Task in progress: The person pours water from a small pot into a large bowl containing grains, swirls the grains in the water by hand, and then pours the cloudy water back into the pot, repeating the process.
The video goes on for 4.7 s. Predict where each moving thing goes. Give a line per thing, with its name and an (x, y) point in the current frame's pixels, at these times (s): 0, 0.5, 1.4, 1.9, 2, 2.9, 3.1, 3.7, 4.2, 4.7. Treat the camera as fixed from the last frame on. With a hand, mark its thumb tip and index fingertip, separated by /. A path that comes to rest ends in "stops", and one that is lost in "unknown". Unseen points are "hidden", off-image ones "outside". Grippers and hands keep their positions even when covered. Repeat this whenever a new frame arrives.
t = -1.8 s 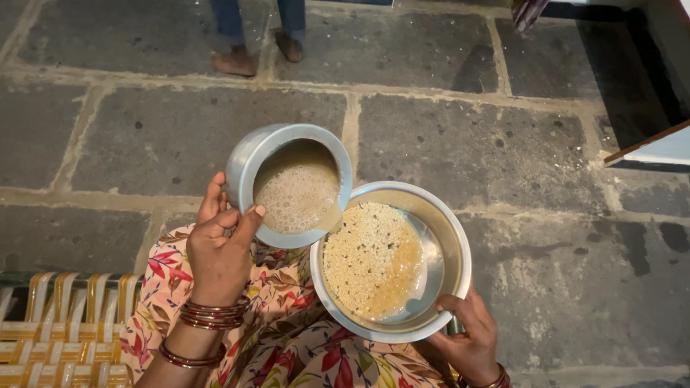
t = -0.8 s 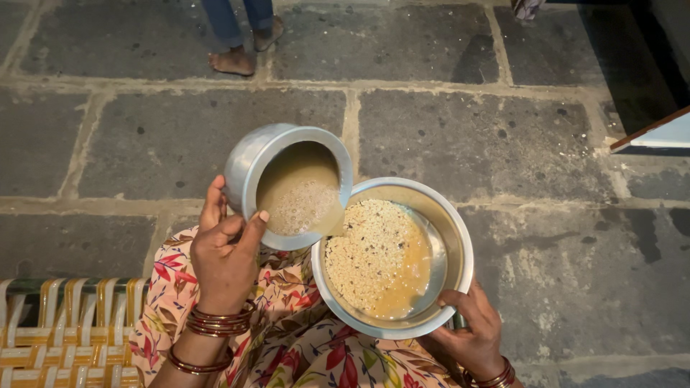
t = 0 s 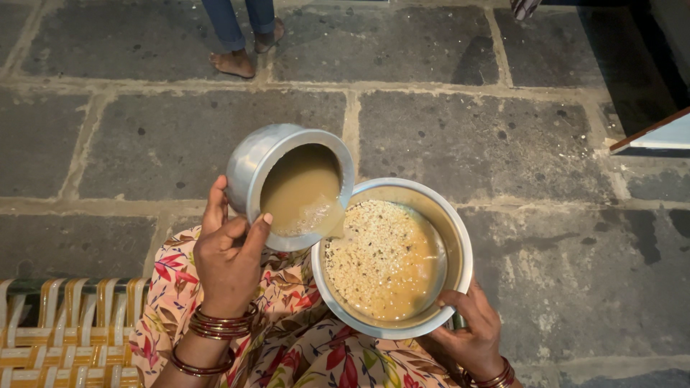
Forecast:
small aluminium pot: (290, 186) (291, 187) (293, 187) (293, 187) (293, 187) (296, 186) (296, 186) (295, 185) (273, 188) (254, 194)
left hand: (265, 220)/(266, 221) (269, 222)/(268, 219) (271, 225)/(261, 235) (274, 225)/(265, 235) (274, 227)/(266, 238) (279, 226)/(270, 235) (277, 227)/(269, 237) (272, 223)/(272, 217) (239, 216)/(243, 210) (227, 224)/(230, 219)
right hand: (416, 316)/(440, 296) (417, 316)/(441, 296) (420, 314)/(442, 296) (419, 315)/(442, 296) (419, 314)/(442, 296) (419, 314)/(441, 293) (419, 313)/(441, 295) (417, 313)/(439, 293) (409, 311)/(429, 290) (440, 312)/(454, 299)

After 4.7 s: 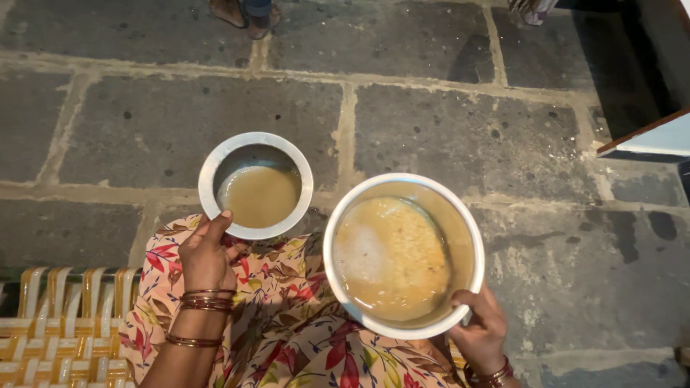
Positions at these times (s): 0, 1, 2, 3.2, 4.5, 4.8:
small aluminium pot: (256, 185) (250, 188) (249, 192) (287, 211) (298, 212) (304, 213)
large steel bowl of grains: (403, 255) (400, 240) (390, 243) (371, 248) stops
left hand: (227, 215)/(229, 210) (221, 219)/(224, 212) (221, 224)/(225, 218) (267, 233)/(273, 234) (280, 232)/(287, 238) (287, 235)/(292, 242)
right hand: (438, 308)/(453, 296) (433, 295)/(448, 282) (423, 299)/(441, 283) (411, 294)/(426, 276) stops

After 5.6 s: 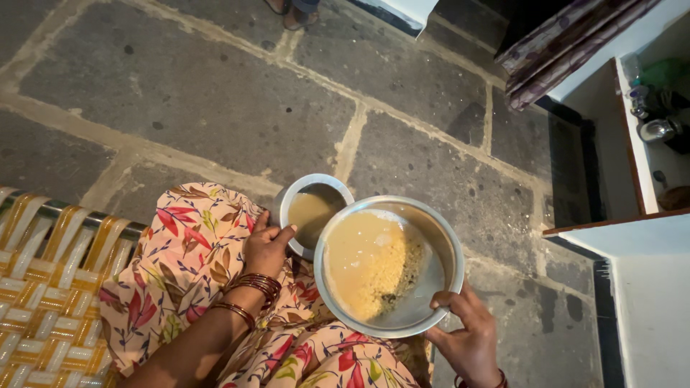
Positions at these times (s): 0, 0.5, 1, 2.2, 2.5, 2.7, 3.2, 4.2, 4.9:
right hand: (416, 320)/(437, 305) (414, 317)/(435, 302) (418, 310)/(437, 294) (417, 305)/(433, 291) (414, 312)/(433, 296) (410, 315)/(428, 300) (416, 308)/(434, 291) (413, 305)/(429, 290) (413, 304)/(426, 282)

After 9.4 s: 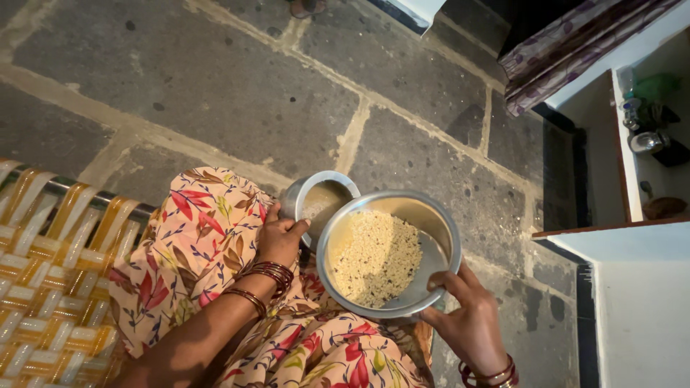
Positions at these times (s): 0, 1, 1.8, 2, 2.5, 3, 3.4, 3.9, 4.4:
small aluminium pot: (319, 207) (315, 201) (316, 164) (334, 169) (363, 177) (372, 182) (372, 181) (376, 182) (382, 184)
large steel bowl of grains: (388, 254) (405, 273) (407, 282) (409, 281) (405, 282) stops
left hand: (308, 222)/(300, 233) (290, 214)/(289, 223) (280, 185)/(280, 188) (295, 186)/(294, 179) (326, 191)/(323, 197) (336, 193)/(335, 195) (341, 196)/(337, 195) (346, 199)/(337, 205) (354, 204)/(346, 205)
right hand: (413, 308)/(432, 286) (418, 333)/(445, 322) (420, 341)/(442, 325) (422, 342)/(448, 328) (417, 343)/(441, 329) stops

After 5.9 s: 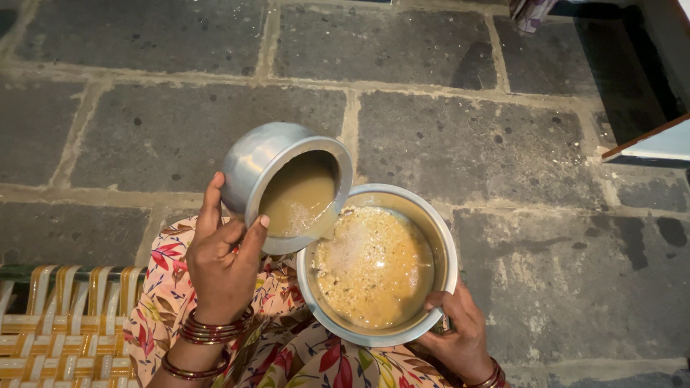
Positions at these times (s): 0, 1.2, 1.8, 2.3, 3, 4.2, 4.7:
small aluminium pot: (287, 189) (257, 188) (248, 202) (245, 205) (249, 208) (307, 211) (315, 219)
large steel bowl of grains: (377, 265) (372, 260) (389, 269) (392, 227) (399, 226) (401, 230) (395, 231)
left hand: (262, 223)/(259, 219) (224, 216)/(225, 211) (221, 229)/(226, 221) (218, 233)/(219, 224) (223, 236)/(223, 225) (284, 231)/(291, 236) (296, 236)/(300, 239)
right hand: (406, 324)/(429, 302) (404, 308)/(427, 292) (417, 330)/(441, 312) (429, 282)/(442, 269) (424, 284)/(445, 268) (432, 284)/(452, 263) (425, 284)/(444, 264)

